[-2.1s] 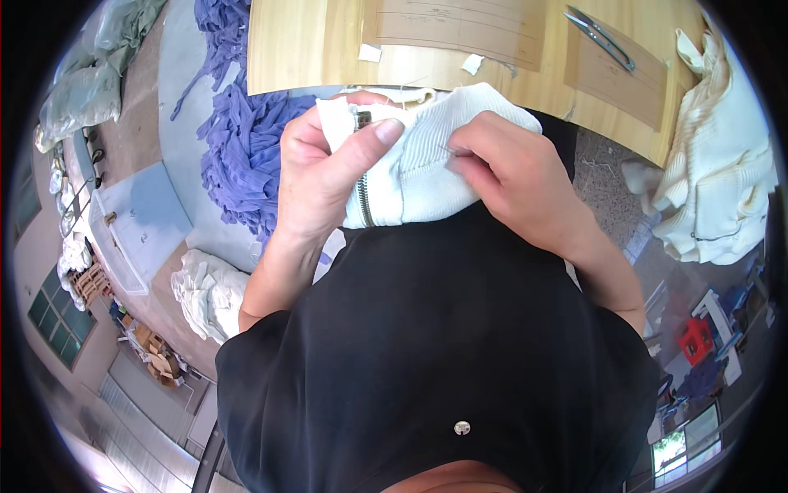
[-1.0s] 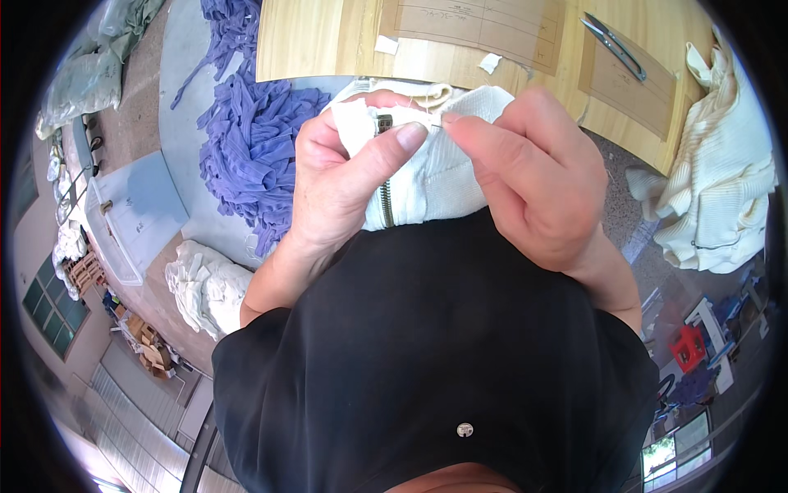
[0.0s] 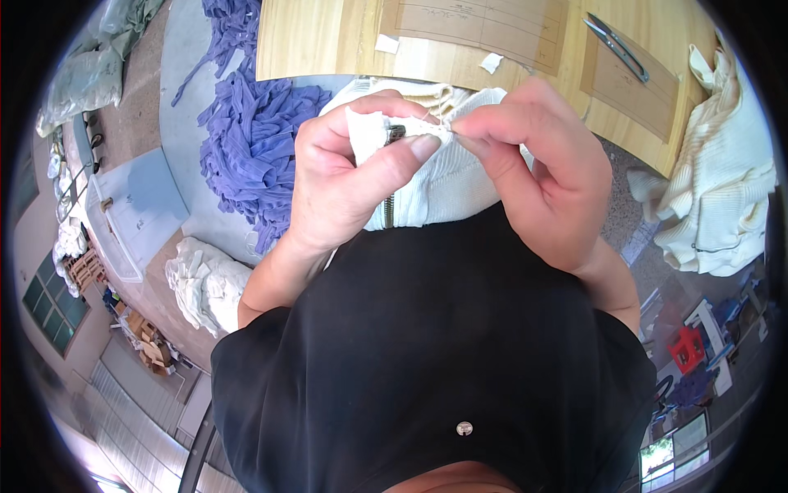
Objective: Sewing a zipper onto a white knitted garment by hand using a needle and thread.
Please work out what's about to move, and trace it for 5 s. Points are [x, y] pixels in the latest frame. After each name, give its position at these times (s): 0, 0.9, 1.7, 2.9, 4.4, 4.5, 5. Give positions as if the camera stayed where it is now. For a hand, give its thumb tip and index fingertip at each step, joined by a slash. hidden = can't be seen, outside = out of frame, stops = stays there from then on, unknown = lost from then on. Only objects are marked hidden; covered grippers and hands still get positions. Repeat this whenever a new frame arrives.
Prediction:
white knitted garment with zipper: [438, 170] [447, 168] [443, 168] [447, 170] [447, 155] [442, 158] [443, 163]
sewing needle with thread: [448, 128] hidden [448, 132] [452, 130] [597, 49] [486, 103] [446, 128]
right hand: [482, 138]/[470, 126] [564, 57]/[518, 64] [485, 138]/[473, 128] [484, 146]/[472, 130] [628, 74]/[602, 78] [532, 112]/[518, 108] [496, 151]/[470, 131]

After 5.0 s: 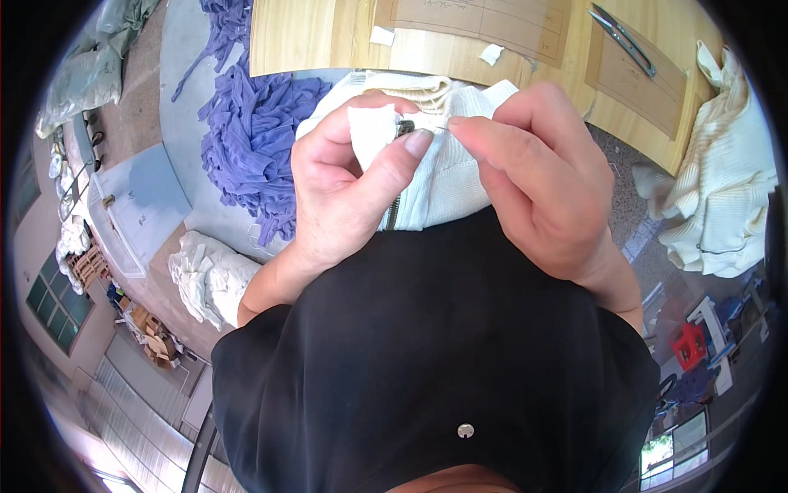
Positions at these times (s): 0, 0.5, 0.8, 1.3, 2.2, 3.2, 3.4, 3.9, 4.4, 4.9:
white knitted garment with zipper: [438, 163] [443, 167] [444, 169] [443, 177] [460, 160] [432, 160] [437, 156] [444, 167] [442, 169] [445, 173]
sewing needle with thread: [442, 126] [446, 127] [448, 131] [456, 137] hidden hidden hidden [447, 141] [449, 142] [456, 140]
left hand: [421, 144]/[419, 116] [427, 151]/[427, 124] [428, 153]/[428, 128] [435, 157]/[438, 133] [448, 160]/[433, 122] [404, 156]/[410, 114] [412, 159]/[409, 117] [422, 157]/[424, 125] [425, 163]/[428, 131] [418, 162]/[427, 132]
right hand: [496, 148]/[466, 129] [487, 149]/[466, 129] [486, 146]/[470, 132] [469, 148]/[478, 126] outside unknown

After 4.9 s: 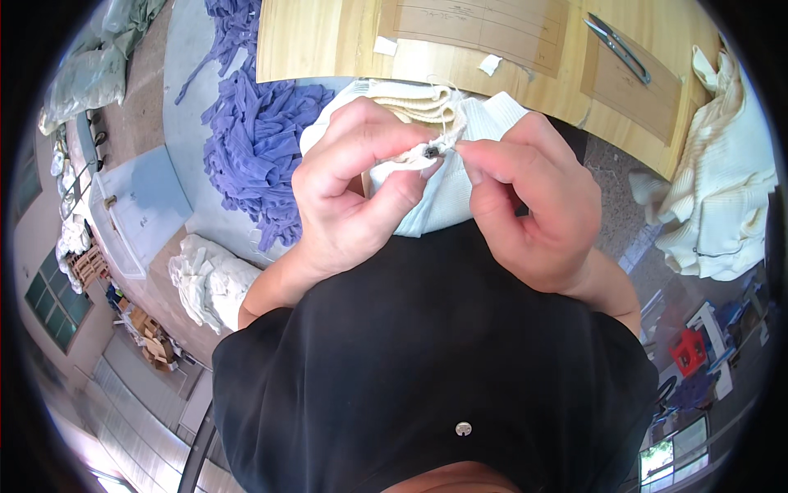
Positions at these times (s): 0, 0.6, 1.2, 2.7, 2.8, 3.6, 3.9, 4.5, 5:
white knitted garment with zipper: [443, 179] [443, 185] [457, 171] [444, 187] [444, 188] [442, 188] [459, 169] [455, 174] [438, 183]
sewing needle with thread: [453, 147] [454, 152] [523, 27] [450, 160] [447, 161] [465, 79] [477, 17] [453, 110] [441, 155]
left hand: [417, 168]/[427, 139] [427, 183]/[441, 151] [442, 168]/[438, 138] [420, 183]/[432, 158] [419, 183]/[431, 158] [423, 178]/[438, 157] [450, 175]/[446, 144] [438, 175]/[445, 141] [422, 174]/[419, 138]
right hand: [486, 174]/[475, 155] [467, 165]/[475, 148] unknown

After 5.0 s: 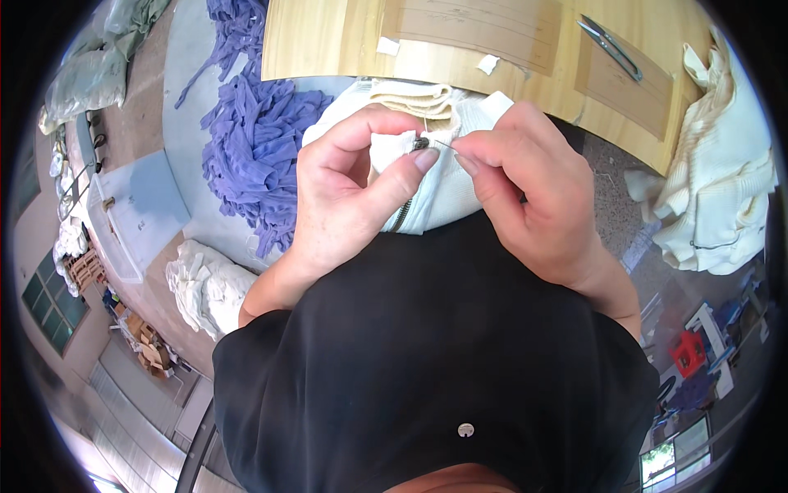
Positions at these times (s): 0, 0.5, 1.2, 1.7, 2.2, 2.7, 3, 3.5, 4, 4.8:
white knitted garment with zipper: [441, 173] [443, 175] [449, 167] [453, 162] [448, 176] [459, 162] [455, 162] [447, 163] [429, 186] [436, 173]
sewing needle with thread: [443, 144] [445, 145] [450, 144] [453, 144] hidden hidden hidden hidden [421, 163] [449, 154]
left hand: [425, 164]/[423, 129] [427, 169]/[427, 134] [425, 160]/[446, 129] [414, 157]/[451, 129] [419, 157]/[442, 134] [446, 156]/[436, 131] [443, 145]/[438, 130] [422, 169]/[438, 137] [401, 184]/[394, 160] [405, 169]/[401, 155]
right hand: [478, 158]/[469, 149] [478, 161]/[467, 151] [476, 108]/[462, 90] [497, 69]/[491, 58] [471, 110]/[470, 108] outside unknown

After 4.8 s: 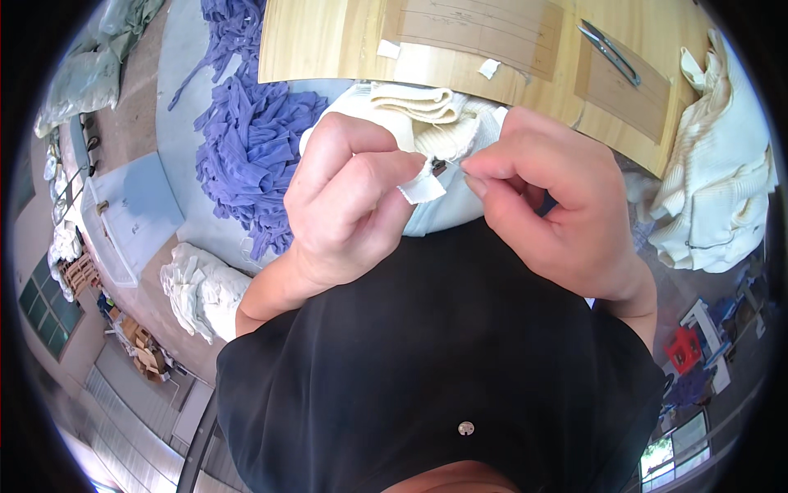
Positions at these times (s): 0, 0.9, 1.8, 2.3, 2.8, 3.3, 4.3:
white knitted garment with zipper: [441, 179] [464, 188] [432, 177] [430, 180] [435, 177] [433, 191] [456, 175]
sewing needle with thread: [456, 160] [452, 144] [425, 148] [424, 161] [430, 159] [440, 158] [401, 97]
left hand: [409, 174]/[408, 161] [416, 206]/[439, 192] [387, 178]/[391, 165] [405, 183]/[394, 168] [410, 181]/[400, 166] [428, 185]/[426, 170] [413, 173]/[428, 162]
right hand: [496, 178]/[482, 172] [480, 156]/[491, 151] [455, 142]/[445, 138] [466, 162]/[444, 159] [472, 165]/[449, 160] [459, 170]/[447, 162] [405, 88]/[438, 110]

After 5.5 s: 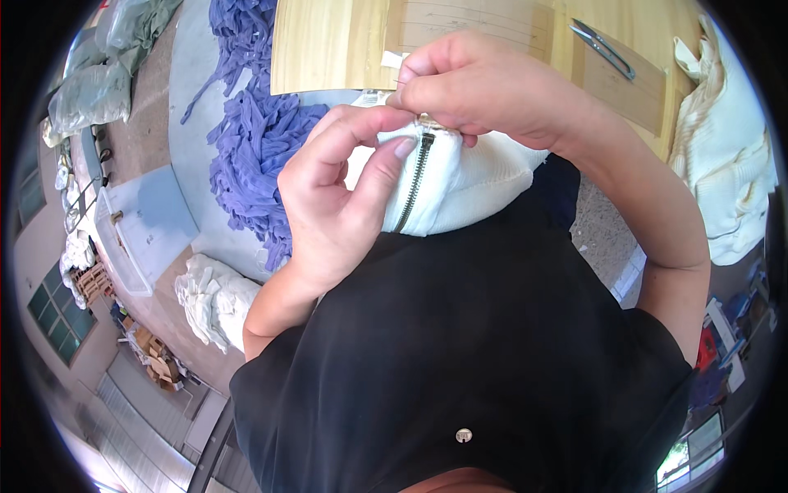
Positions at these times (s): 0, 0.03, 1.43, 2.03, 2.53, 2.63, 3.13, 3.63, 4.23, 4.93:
white knitted garment with zipper: [443, 173] [442, 172] [439, 172] [436, 180] [399, 204] [417, 198] [440, 165] [448, 167] [437, 172] [439, 170]
sewing needle with thread: [404, 111] [403, 111] [435, 144] [434, 154] [478, 111] [488, 101] [548, 49] [562, 26] [433, 147] [438, 150]
left hand: [397, 140]/[398, 124] [399, 142]/[398, 123] [408, 164]/[402, 142] [416, 167]/[408, 138] [409, 159]/[404, 133] [410, 157]/[403, 130] [407, 150]/[397, 119] [420, 153]/[417, 108] [404, 169]/[397, 115] [408, 165]/[407, 112]
right hand: [400, 101]/[426, 122] [400, 102]/[424, 122] [477, 144]/[458, 140] [469, 154]/[458, 152] [448, 187]/[430, 179] [444, 170]/[433, 163] outside [618, 20]/[588, 13] [479, 145]/[455, 141] [473, 146]/[458, 148]

